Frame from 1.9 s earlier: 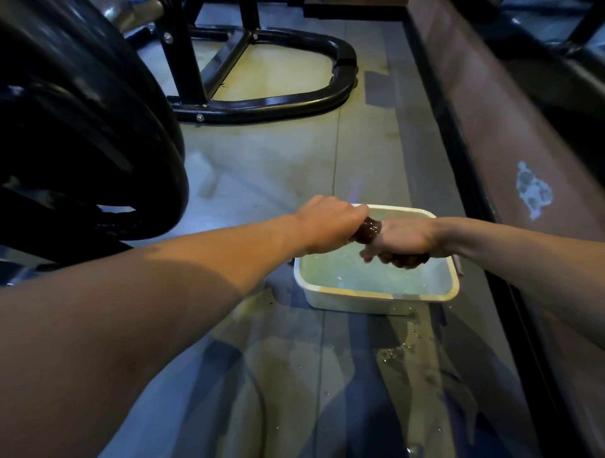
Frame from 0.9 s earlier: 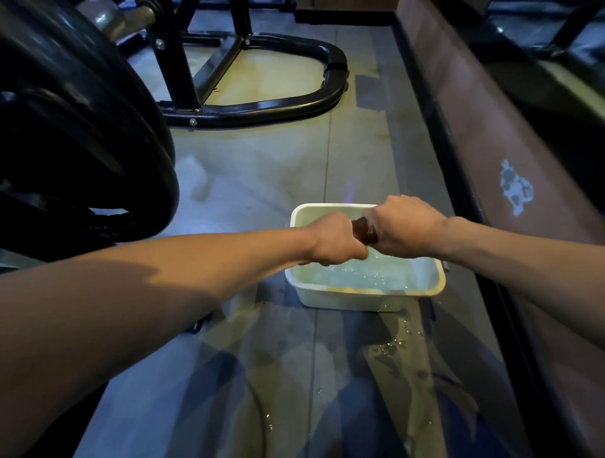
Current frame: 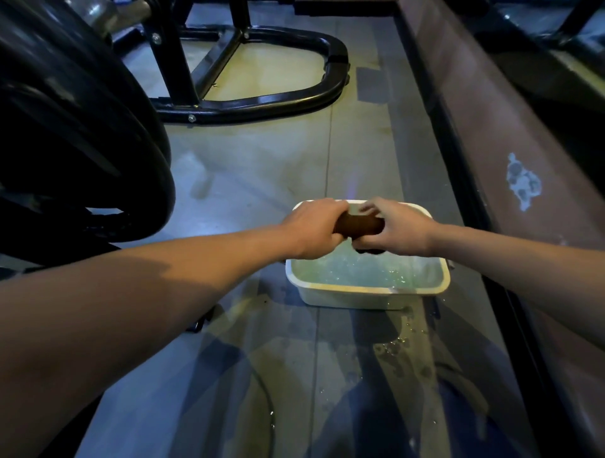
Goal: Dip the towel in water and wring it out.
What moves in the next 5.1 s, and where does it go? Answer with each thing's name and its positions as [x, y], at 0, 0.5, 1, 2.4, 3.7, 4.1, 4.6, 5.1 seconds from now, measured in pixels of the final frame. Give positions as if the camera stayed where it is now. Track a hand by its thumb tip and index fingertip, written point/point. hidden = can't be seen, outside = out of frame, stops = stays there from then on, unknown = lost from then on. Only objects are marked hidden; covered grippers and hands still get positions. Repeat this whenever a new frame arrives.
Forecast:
brown towel: [358, 225] [353, 227] [353, 224] [355, 224] [343, 204] [362, 189] [345, 189] [355, 189]
left hand: [346, 232]/[347, 217] [374, 220]/[376, 238] [340, 227]/[342, 215] [366, 257]/[357, 249] [330, 226]/[317, 214] [345, 201]/[354, 198] [309, 174]/[316, 176] [313, 151]/[321, 164]
right hand: [351, 245]/[358, 220] [357, 213]/[356, 196] [363, 237]/[367, 243] [357, 230]/[351, 215] [355, 212]/[375, 179] [371, 161]/[356, 174] [373, 178]/[362, 182] [384, 159]/[372, 161]

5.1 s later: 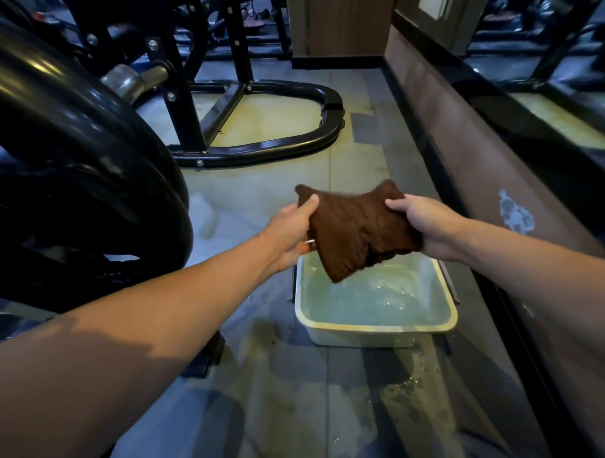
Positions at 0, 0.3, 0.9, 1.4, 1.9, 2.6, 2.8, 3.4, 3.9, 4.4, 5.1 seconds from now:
brown towel: [359, 229] [363, 232] [337, 233] [334, 236] [337, 245] [348, 248] [354, 253] [358, 240] [345, 247] [370, 280] [356, 429]
left hand: [318, 197]/[326, 207] [318, 222]/[328, 229] [302, 179]/[347, 206] [299, 183]/[346, 212] [328, 200]/[353, 219] [332, 208]/[356, 223] [339, 212]/[356, 228] [336, 213]/[354, 229] [324, 213]/[347, 229] [343, 242]/[349, 257] [263, 268]/[297, 311]
right hand: [385, 202]/[373, 204] [387, 197]/[376, 195] [400, 189]/[390, 193] [364, 228]/[360, 236] [347, 203]/[339, 189] [354, 212]/[337, 193] [368, 193]/[364, 170] [374, 218]/[362, 215] [346, 223]/[341, 239] [356, 243]/[347, 260] [352, 268]/[279, 370]

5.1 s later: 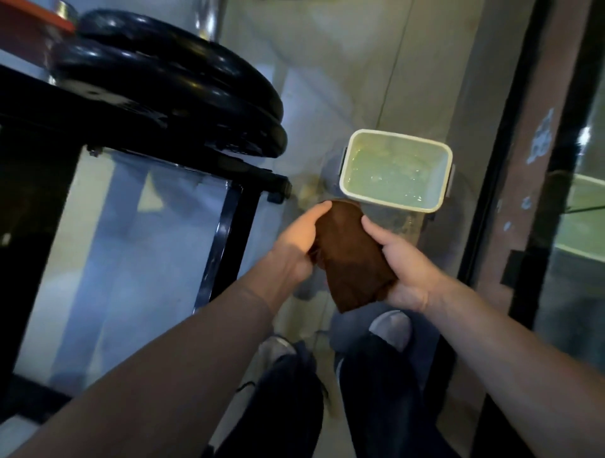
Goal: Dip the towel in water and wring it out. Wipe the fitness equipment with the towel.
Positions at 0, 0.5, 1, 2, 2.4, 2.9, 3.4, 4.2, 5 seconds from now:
brown towel: [350, 255] [288, 306] [129, 342] outside outside outside outside outside outside
left hand: [331, 204]/[341, 217] [278, 243]/[283, 257] [88, 272]/[100, 281] outside outside outside outside outside outside
right hand: [360, 220]/[333, 238] [264, 266]/[265, 287] [53, 317]/[79, 322] outside outside outside outside outside outside

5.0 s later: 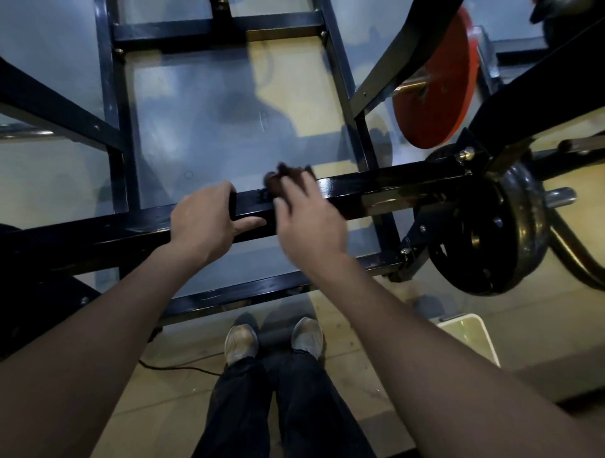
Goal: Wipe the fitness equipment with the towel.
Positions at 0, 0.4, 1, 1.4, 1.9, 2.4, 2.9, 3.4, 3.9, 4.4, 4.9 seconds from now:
brown towel: [286, 179] [372, 169] [284, 188] [428, 161] [263, 189] [285, 181] [379, 170] [326, 299] [301, 228] [274, 188] [234, 192]
left hand: [264, 214]/[230, 203] [266, 217]/[228, 202] [267, 217]/[228, 205] [266, 217]/[226, 204] [228, 227]/[187, 192] [203, 227]/[167, 214] [205, 227]/[174, 200] [302, 304]/[303, 265] [297, 283]/[285, 281] [313, 270]/[298, 238] [238, 234]/[197, 192]
right hand: [280, 199]/[283, 179] [374, 182]/[374, 159] [287, 206]/[284, 181] [427, 176]/[437, 159] [267, 204]/[264, 179] [278, 198]/[287, 176] [376, 188]/[385, 168] [313, 270]/[298, 286] [303, 230]/[300, 220] [265, 210]/[290, 172] [231, 214]/[237, 183]

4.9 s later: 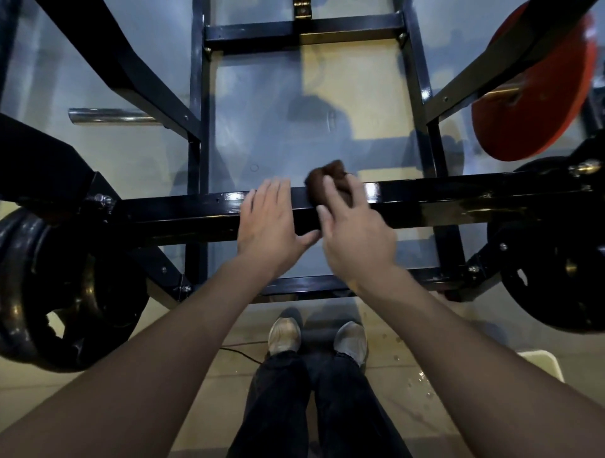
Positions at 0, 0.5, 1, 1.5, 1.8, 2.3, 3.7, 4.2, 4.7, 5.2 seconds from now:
brown towel: [326, 183] [421, 176] [494, 173] [405, 179] [546, 169] [522, 169] [393, 179] [320, 184] [334, 191] [167, 196]
left hand: [321, 225]/[287, 181] [312, 214]/[289, 193] [311, 213]/[287, 185] [360, 211]/[329, 195] [355, 207]/[325, 191] [358, 208]/[331, 189] [279, 225]/[242, 185] [253, 219]/[216, 202] [144, 240]/[129, 214] [131, 245]/[129, 214]
right hand: [323, 204]/[329, 175] [415, 200]/[430, 172] [490, 199]/[502, 169] [413, 206]/[409, 173] [530, 191]/[545, 173] [514, 193]/[510, 167] [402, 200]/[404, 168] [314, 208]/[326, 178] [337, 218]/[343, 185] [175, 229]/[171, 188]

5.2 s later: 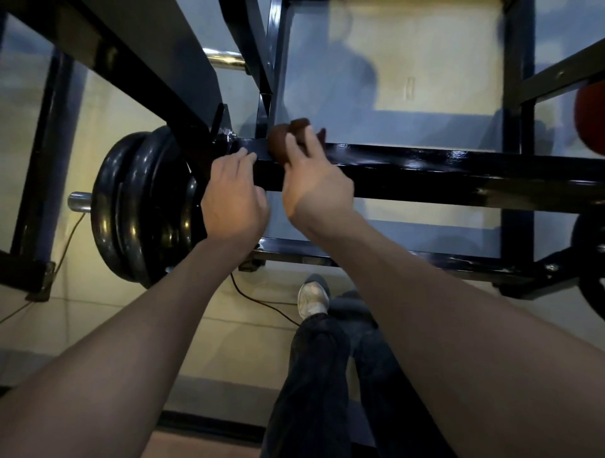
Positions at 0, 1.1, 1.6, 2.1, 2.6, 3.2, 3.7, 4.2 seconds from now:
brown towel: [291, 140] [318, 149] [249, 124] [262, 142] [359, 153] [329, 152] [306, 143] [486, 158]
left hand: [249, 185]/[249, 153] [222, 127]/[196, 136] [223, 130]/[193, 134] [222, 133]/[198, 137] [223, 131]/[198, 139] [223, 130]/[200, 139] [224, 131]/[201, 140] [310, 190]/[292, 170]
right hand: [294, 175]/[294, 132] [323, 180]/[318, 142] [231, 145]/[232, 135] [261, 157]/[267, 129] [367, 170]/[368, 137] [338, 169]/[339, 138] [306, 157]/[314, 133] [497, 168]/[502, 141]

